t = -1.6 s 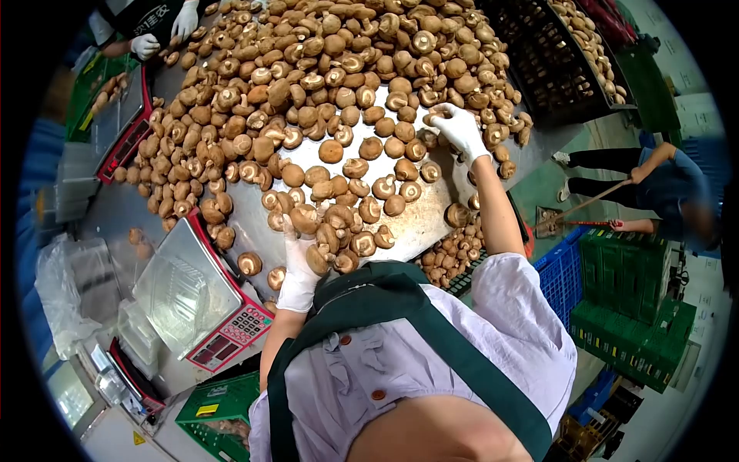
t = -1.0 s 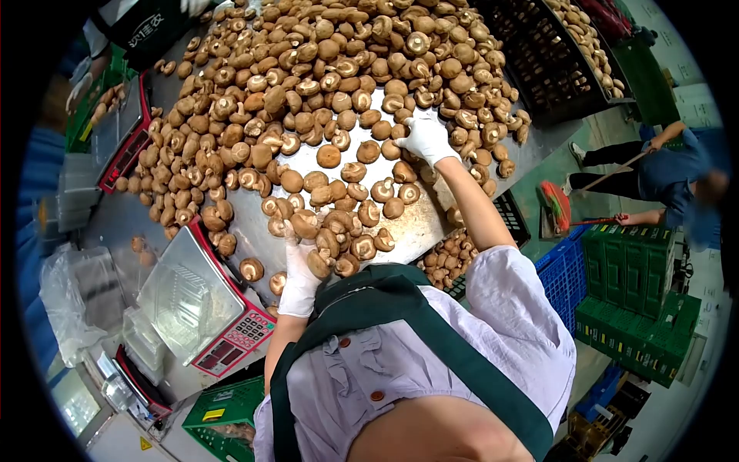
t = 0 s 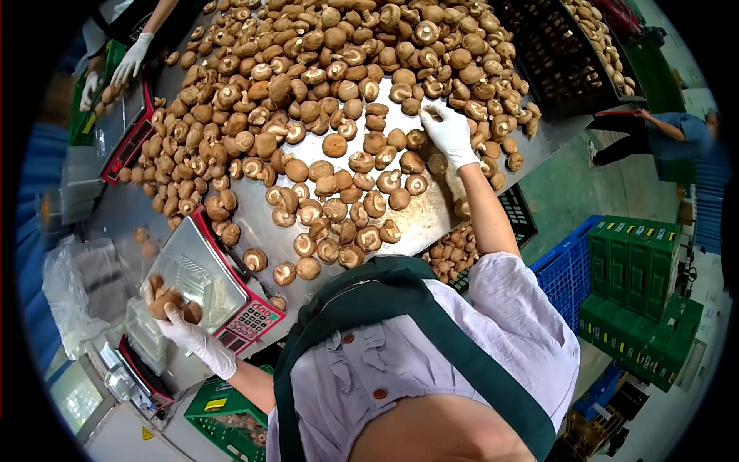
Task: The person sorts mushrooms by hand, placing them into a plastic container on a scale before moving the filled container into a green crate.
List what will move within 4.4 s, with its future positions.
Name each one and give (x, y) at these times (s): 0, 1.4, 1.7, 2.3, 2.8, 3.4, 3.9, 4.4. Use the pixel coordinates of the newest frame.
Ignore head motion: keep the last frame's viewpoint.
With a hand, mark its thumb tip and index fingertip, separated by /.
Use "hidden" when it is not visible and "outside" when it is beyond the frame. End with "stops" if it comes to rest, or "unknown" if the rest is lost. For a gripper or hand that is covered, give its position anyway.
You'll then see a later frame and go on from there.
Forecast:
handful of brown mushrooms: hidden (327, 247) (330, 251) (343, 256) (353, 250) (352, 247) (349, 250) (339, 246)
round brown mushroom: hidden hidden (492, 152) (441, 167) (358, 239) (358, 237) (353, 238) (343, 237)
round brown mushroom: hidden hidden hidden hidden (471, 138) (461, 147) (460, 161) hidden
left hand: (167, 300)/(152, 284) (319, 222)/(330, 220) (328, 229)/(338, 220) (343, 229)/(358, 219) (347, 219)/(367, 222) (346, 218)/(368, 216) (347, 222)/(360, 221) (332, 218)/(352, 220)
right hand: (421, 115)/(426, 109) (402, 177)/(409, 159) (480, 160)/(499, 152) (457, 161)/(429, 156) (463, 144)/(472, 136) (471, 155)/(471, 136) (468, 157)/(468, 150) (400, 155)/(402, 130)

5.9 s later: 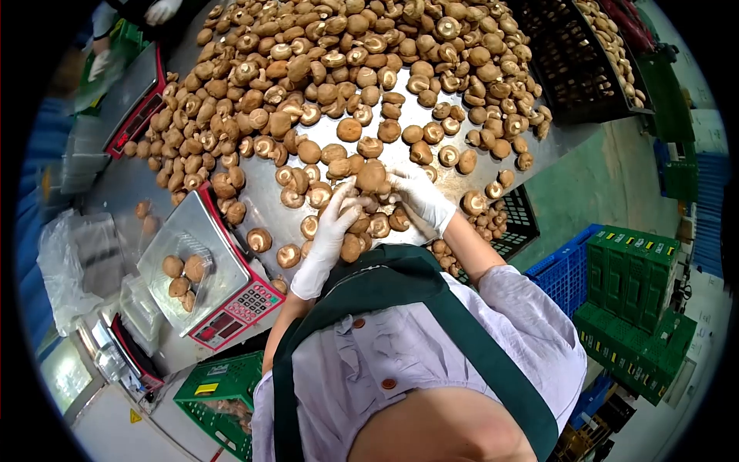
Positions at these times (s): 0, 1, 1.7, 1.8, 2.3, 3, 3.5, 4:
handful of brown mushrooms: (352, 231) (295, 237) (218, 260) (179, 277) (166, 273) (172, 277) stops
handful of brown mushrooms: hidden hidden hidden hidden hidden (332, 155) (313, 195) (309, 200)
round brown mushroom: hidden hidden hidden hidden (367, 149) (387, 157) (381, 162) hidden
left hand: (358, 207)/(354, 181) (271, 231)/(291, 214) (205, 266)/(204, 240) (174, 282)/(160, 258) (185, 269)/(161, 259) (337, 177)/(350, 155) (322, 216)/(317, 195) (317, 219)/(295, 192)
right hand: (386, 176)/(376, 171) (362, 233)/(354, 211) (379, 184)/(379, 170) (394, 168)/(395, 156) (366, 156)/(369, 142) (388, 169)/(387, 145) (399, 153)/(380, 151) (332, 161)/(335, 148)

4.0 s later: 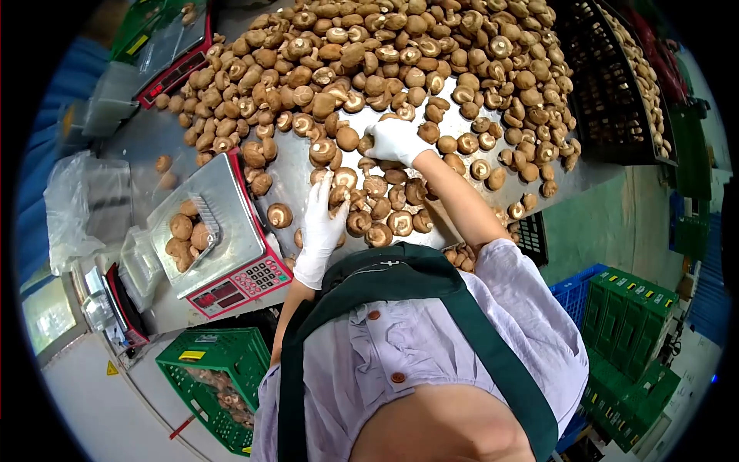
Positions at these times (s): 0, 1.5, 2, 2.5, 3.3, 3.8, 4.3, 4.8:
handful of brown mushrooms: (342, 185) (339, 186) (330, 221) (351, 233) (352, 222) (356, 221) (352, 220) (344, 216)
round brown mushroom: hidden hidden (393, 177) (399, 171) (357, 206) (362, 202) (357, 202) hidden
round brown mushroom: hidden hidden hidden hidden hidden (400, 134) (394, 119) (367, 176)
left hand: (346, 205)/(329, 174) (343, 200)/(336, 184) (311, 199)/(339, 204) (337, 214)/(361, 205) (340, 223)/(362, 197) (346, 200)/(363, 191) (340, 209)/(352, 193) (340, 207)/(349, 185)
right hand: (370, 152)/(374, 139) (386, 151)/(386, 133) (392, 185)/(396, 172) (411, 168)/(401, 163) (398, 107)/(408, 86) (400, 142)/(400, 130) (398, 124)/(397, 105) (363, 161)/(354, 168)

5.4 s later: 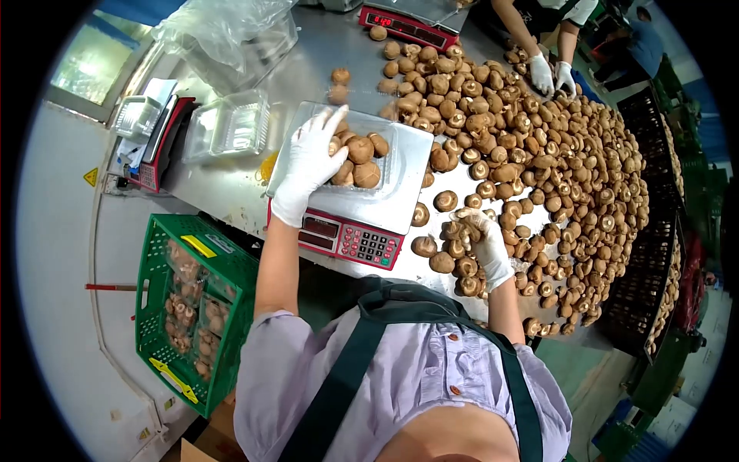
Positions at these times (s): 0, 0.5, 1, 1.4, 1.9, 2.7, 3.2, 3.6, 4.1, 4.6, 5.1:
round brown mushroom: hidden hidden (375, 140) (375, 140) (380, 133) (379, 156) stops
round brown mushroom: hidden hidden hidden hidden hidden hidden hidden hidden hidden (485, 146) (475, 163)
left hand: (343, 145)/(345, 111) (330, 145)/(334, 119) (369, 175)/(368, 135) (363, 178)/(360, 149) (357, 181)/(357, 150) (364, 142)/(367, 116) (347, 150)/(349, 124) (353, 161)/(366, 139) (355, 156)/(359, 134) (322, 149)/(325, 134) (312, 150)/(315, 136)
right hand: (474, 216)/(463, 212) (366, 165)/(378, 134) (389, 152)/(392, 135) (396, 149)/(399, 140) (382, 142)/(386, 123) (555, 293)/(552, 290) (552, 306)/(552, 308) (517, 158)/(521, 157) (471, 196)/(482, 182) (478, 151)/(491, 138) (497, 165)/(474, 154)

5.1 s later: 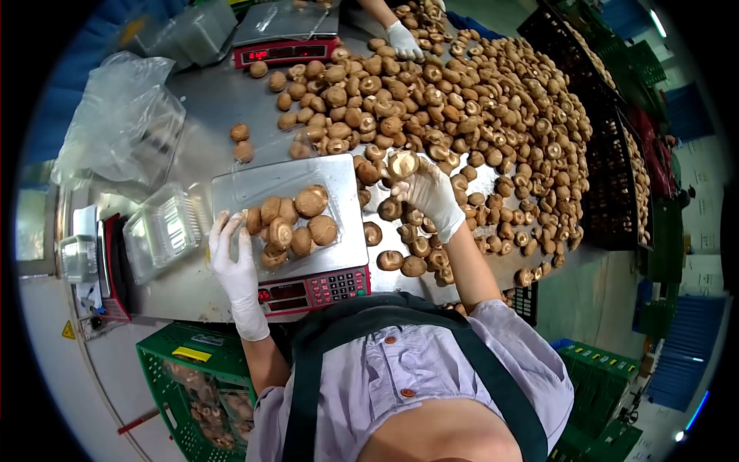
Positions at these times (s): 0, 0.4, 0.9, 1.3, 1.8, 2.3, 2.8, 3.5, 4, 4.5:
round brown mushroom: (402, 165) (457, 189) hidden hidden hidden hidden hidden hidden hidden hidden
round brown mushroom: (413, 266) (413, 266) (413, 266) (413, 266) (413, 266) (413, 256) (414, 239) hidden hidden hidden
small cluster of mushrooms: hidden hidden hidden hidden hidden hidden hidden (452, 263) (475, 269) (507, 298)
left hand: (241, 233)/(237, 218) (232, 241)/(228, 225) (240, 229)/(238, 213) (231, 244)/(228, 228) (233, 239)/(229, 225) (239, 235)/(235, 221) (238, 238)/(234, 224) (240, 230)/(237, 217) (253, 217)/(252, 201) unknown
right hand: (424, 158)/(397, 157) (465, 186)/(459, 180) (523, 267)/(531, 263) (432, 199)/(438, 183) (442, 224)/(446, 216) (416, 261)/(417, 253) (432, 236)/(413, 229) (389, 284)/(388, 262) (442, 272)/(446, 258) (513, 296)/(526, 290)

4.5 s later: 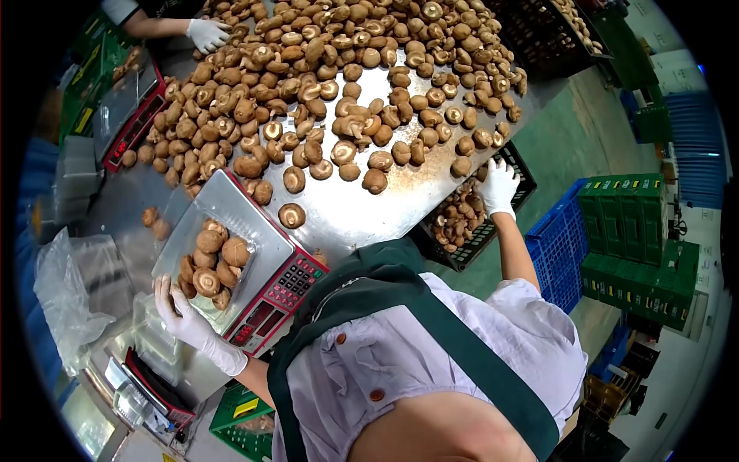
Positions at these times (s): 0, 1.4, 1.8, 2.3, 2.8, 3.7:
round brown mushroom: hidden (379, 160) (377, 159) (360, 139) (235, 228) (218, 253)
right hand: (481, 179)/(492, 164) (428, 125)/(400, 126) (386, 170)/(373, 149) (370, 125)/(351, 127) (224, 241)/(216, 235) (247, 176)/(241, 159)

